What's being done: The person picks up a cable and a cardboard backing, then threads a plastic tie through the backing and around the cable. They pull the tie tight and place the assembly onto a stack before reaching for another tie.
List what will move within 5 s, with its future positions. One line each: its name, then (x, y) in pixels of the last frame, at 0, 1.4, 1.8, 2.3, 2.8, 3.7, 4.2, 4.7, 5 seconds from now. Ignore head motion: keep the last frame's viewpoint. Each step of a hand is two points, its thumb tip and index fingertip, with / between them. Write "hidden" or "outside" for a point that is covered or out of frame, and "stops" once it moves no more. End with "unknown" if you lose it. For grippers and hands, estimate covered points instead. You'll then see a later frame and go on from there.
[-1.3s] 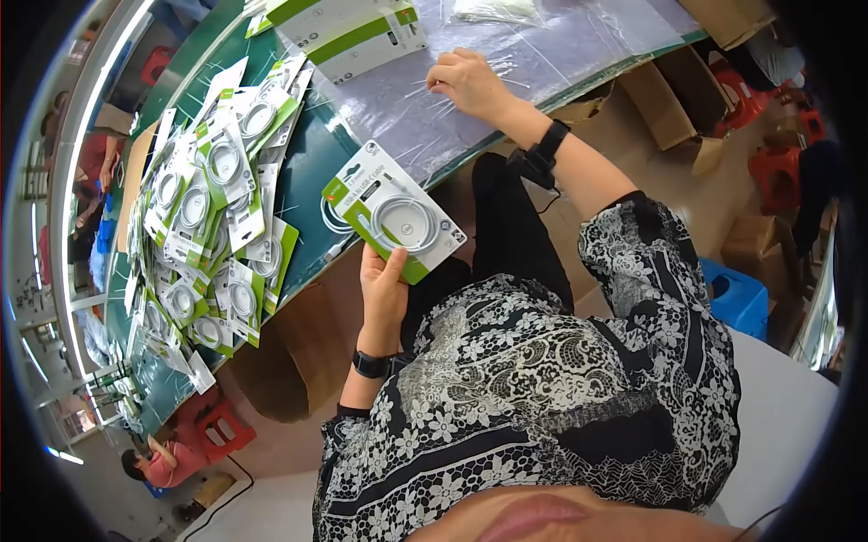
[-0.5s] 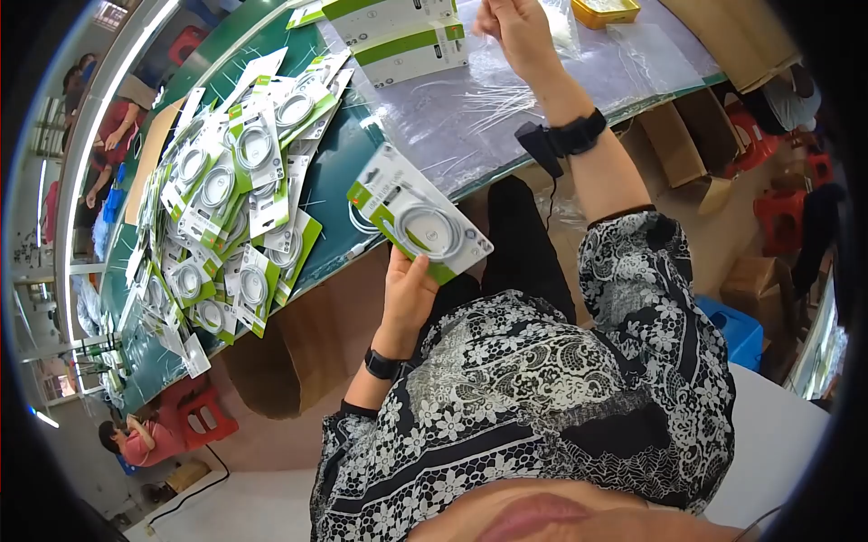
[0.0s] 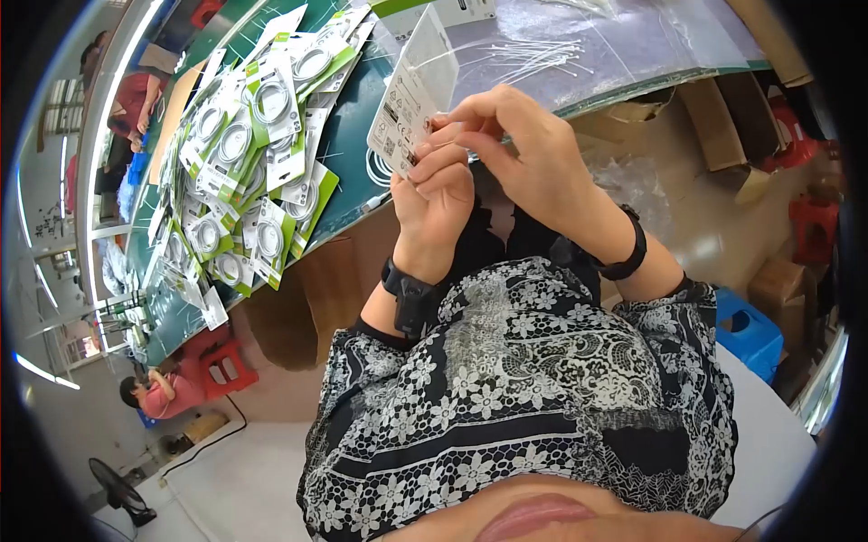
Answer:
green and white card with coiled cable: (412, 98) (421, 115) (465, 101) (446, 90) (541, 130) (613, 207) (483, 46) (469, 56) (477, 61)
white plastic tie: (434, 123) hidden hidden (477, 139) (458, 129) (501, 160) (537, 135) (520, 126) (508, 122)
left hand: (413, 132)/(429, 122) (415, 136)/(446, 123) (440, 142)/(462, 115) (463, 141)/(451, 108) (494, 147)/(474, 115) (518, 168)/(532, 151) (508, 145)/(499, 112) (491, 124)/(468, 95) (494, 129)/(473, 106)
right hand: (466, 130)/(465, 113) (494, 177)/(481, 153) (511, 139)/(516, 112) (497, 159)/(489, 153) (507, 158)/(501, 139) (653, 195)/(620, 177) (573, 151)/(560, 100) (531, 118)/(532, 108) (526, 122)/(526, 112)

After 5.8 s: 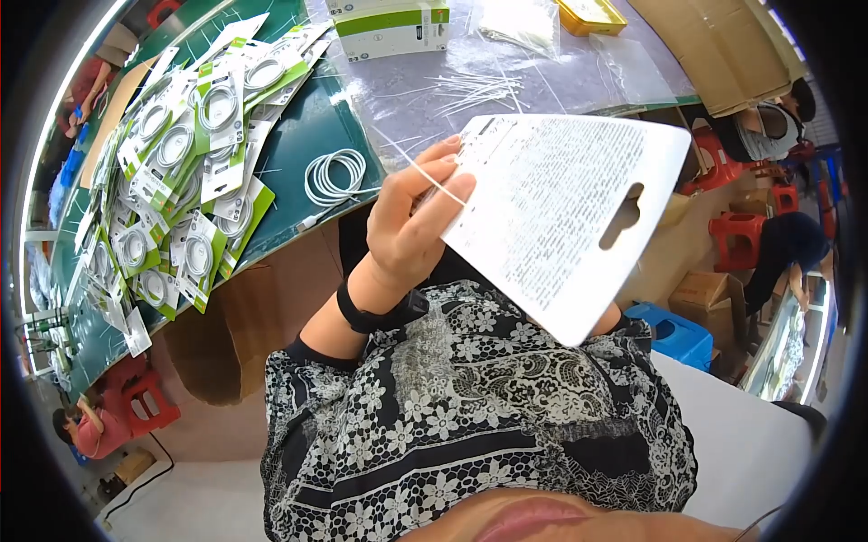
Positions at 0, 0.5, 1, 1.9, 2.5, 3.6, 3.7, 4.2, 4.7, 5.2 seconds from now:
green and white card with coiled cable: (553, 210) (554, 213) (404, 107) (431, 108) (427, 102) (436, 154) (437, 157) (418, 139) (400, 142) (394, 145)
white plastic tie: (423, 171) (427, 189) (443, 185) (446, 165) hidden hidden hidden hidden hidden hidden
left hand: (466, 192)/(465, 172) (462, 199)/(465, 181) (416, 191)/(400, 151) (427, 154)/(429, 127) (398, 119)/(403, 116) (414, 180)/(414, 158) (415, 182)/(415, 158) (405, 174)/(402, 153) (405, 186)/(396, 165) (418, 191)/(405, 166)
right hand: (486, 195)/(489, 156) (499, 188)/(463, 161) (513, 131)/(514, 109) (469, 167)/(464, 147) (422, 204)/(410, 191) (467, 209)/(434, 134) (473, 212)/(436, 139) (465, 182)/(459, 120) (450, 149)/(476, 122) (442, 148)/(453, 139)

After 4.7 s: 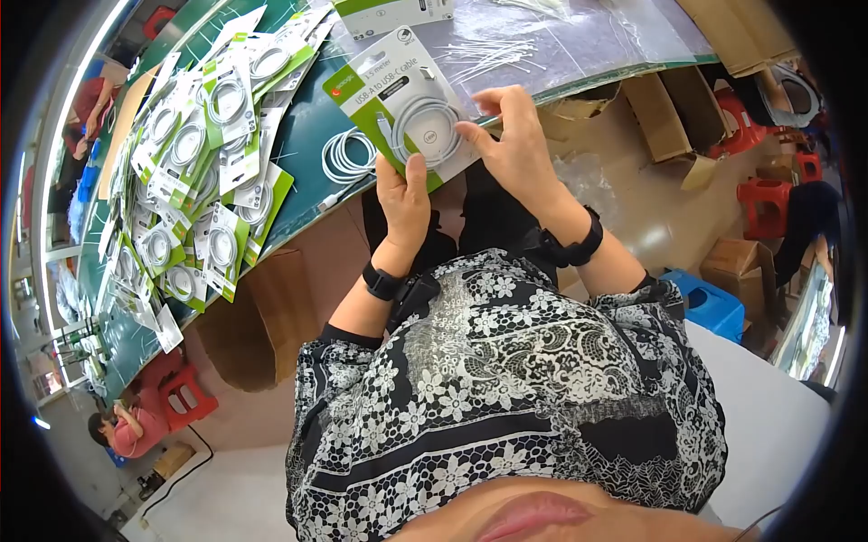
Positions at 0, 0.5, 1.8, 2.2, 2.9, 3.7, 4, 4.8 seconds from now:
green and white card with coiled cable: (410, 112) (404, 116) (447, 144) (459, 178) (468, 177) (458, 171) (455, 158) (307, 44)
left hand: (420, 156)/(409, 136) (434, 161)/(419, 137) (433, 165)/(429, 154) (439, 179)/(438, 170) (430, 170)/(451, 166) (420, 179)/(457, 183) (419, 157)/(441, 157) (281, 53)/(296, 53)
right hand: (462, 115)/(486, 85) (453, 114)/(464, 104) (439, 121)/(427, 107) (439, 152)/(437, 146) (465, 186)/(452, 162) (452, 183)/(435, 163) (453, 166)/(438, 148) (377, 182)/(374, 162)

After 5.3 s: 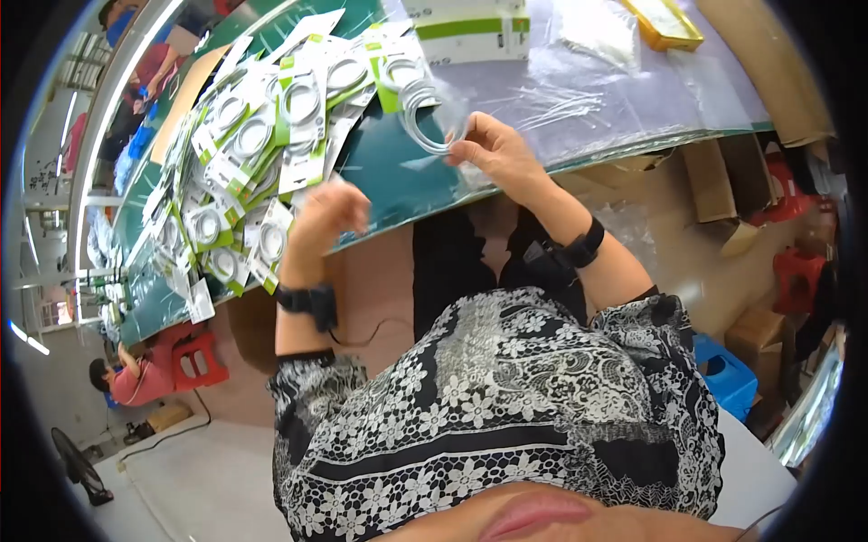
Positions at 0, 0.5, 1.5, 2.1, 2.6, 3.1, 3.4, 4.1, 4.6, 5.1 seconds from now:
coiled white USB cable: (434, 119) (467, 121) (472, 128) (479, 140) (478, 137) (482, 146) (507, 172) (530, 158) (560, 158) (513, 88)
green and white cardboard backing: hidden hidden hidden hidden hidden hidden hidden hidden (464, 30) (505, 83)
left hand: (340, 192)/(363, 203) (449, 150)/(473, 134) (451, 161)/(469, 149) (458, 161)/(469, 159) (454, 162)/(467, 158) (455, 166)/(471, 159) (489, 180)/(508, 197) (502, 145)/(508, 166) (429, 25)/(418, 8) (454, 68)/(450, 60)
right hand: (446, 155)/(447, 144) (488, 144)/(473, 153) (506, 158)/(501, 143) (524, 170)/(526, 133) (541, 167)/(519, 167) (550, 164)/(534, 184) (549, 142)/(525, 151) (548, 163)/(535, 170) (584, 176)/(570, 175) (538, 113)/(523, 109)

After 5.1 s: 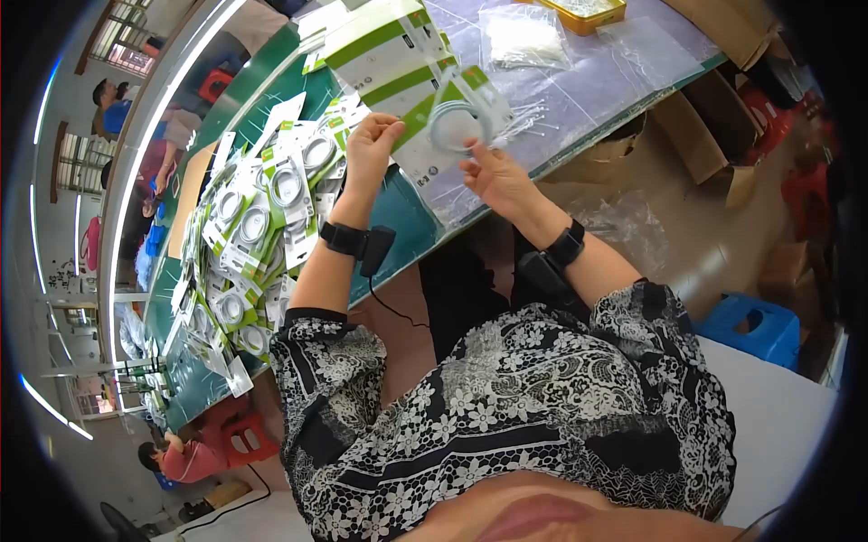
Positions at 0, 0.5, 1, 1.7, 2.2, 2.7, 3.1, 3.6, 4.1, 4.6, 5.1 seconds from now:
coiled white USB cable: (457, 126) (449, 148) (449, 158) (460, 170) (458, 168) (456, 165) (449, 178) (445, 187) (439, 184) (397, 209) (387, 178)
green and white cardboard backing: (448, 125) (452, 143) (455, 160) (459, 168) (449, 169) (452, 171) (449, 182) (444, 191) (445, 190) (410, 211) (405, 178)
white plastic tie: hidden hidden hidden hidden hidden hidden hidden hidden hidden (490, 147) (464, 182)
left hand: (399, 126)/(395, 120) (438, 168)/(436, 156) (442, 176)/(445, 163) (457, 191)/(453, 172) (447, 187)/(442, 173) (455, 198)/(459, 177) (449, 198)/(451, 177) (447, 207)/(449, 186) (440, 200)/(438, 182) (398, 224)/(394, 209) (386, 194)/(386, 174)
right hand: (480, 142)/(467, 143) (467, 164)/(458, 164) (485, 175)/(473, 153) (491, 179)/(480, 170) (470, 198)/(475, 180) (482, 189)/(478, 180) (475, 200)/(470, 190) (470, 210)/(466, 200) (490, 187)/(479, 169) (510, 136)/(514, 133) (495, 156)/(490, 153)

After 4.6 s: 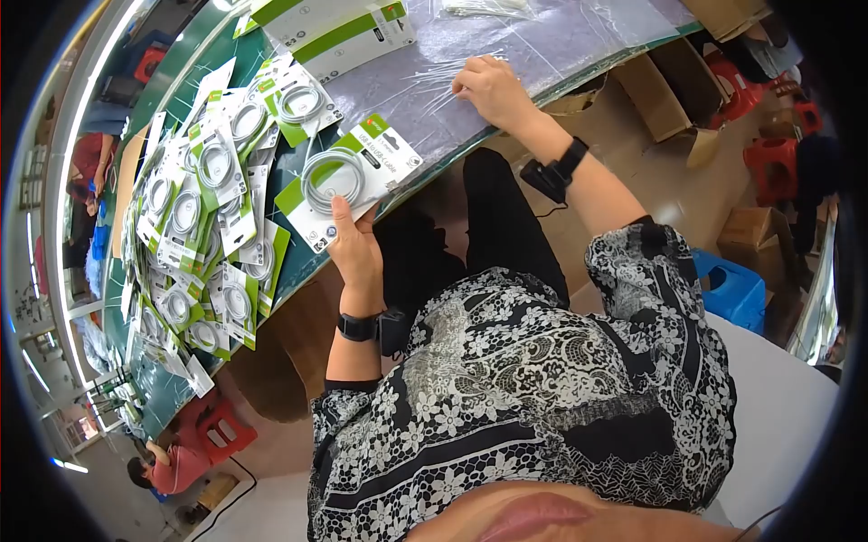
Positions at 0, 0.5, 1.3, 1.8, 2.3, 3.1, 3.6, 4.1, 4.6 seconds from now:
coiled white USB cable: (334, 180) (320, 147) (335, 131) (339, 129) (360, 134) (370, 129) (392, 126) (497, 167) (619, 265)
green and white cardboard backing: (349, 182) (341, 146) (361, 123) (364, 120) (389, 131) (384, 135) (385, 131) (441, 170) (460, 206)
white plastic tie: (439, 103) (410, 144) (385, 162) (385, 163) (422, 177) (395, 183) (409, 161) (401, 159) (391, 157)
left hand: (336, 199)/(331, 180) (319, 167)/(318, 142) (327, 154)/(342, 133) (333, 151)/(350, 128) (361, 160)/(378, 145) (374, 160)/(371, 143) (383, 166)/(375, 146) (436, 194)/(412, 171) (423, 205)/(423, 193)
right hand: (463, 90)/(467, 87) (446, 114)/(440, 110) (409, 160)/(404, 157) (405, 163)/(400, 155) (415, 159)/(417, 131) (412, 177)/(406, 174) (430, 169)/(416, 166) (436, 182)/(424, 163) (438, 230)/(403, 153)

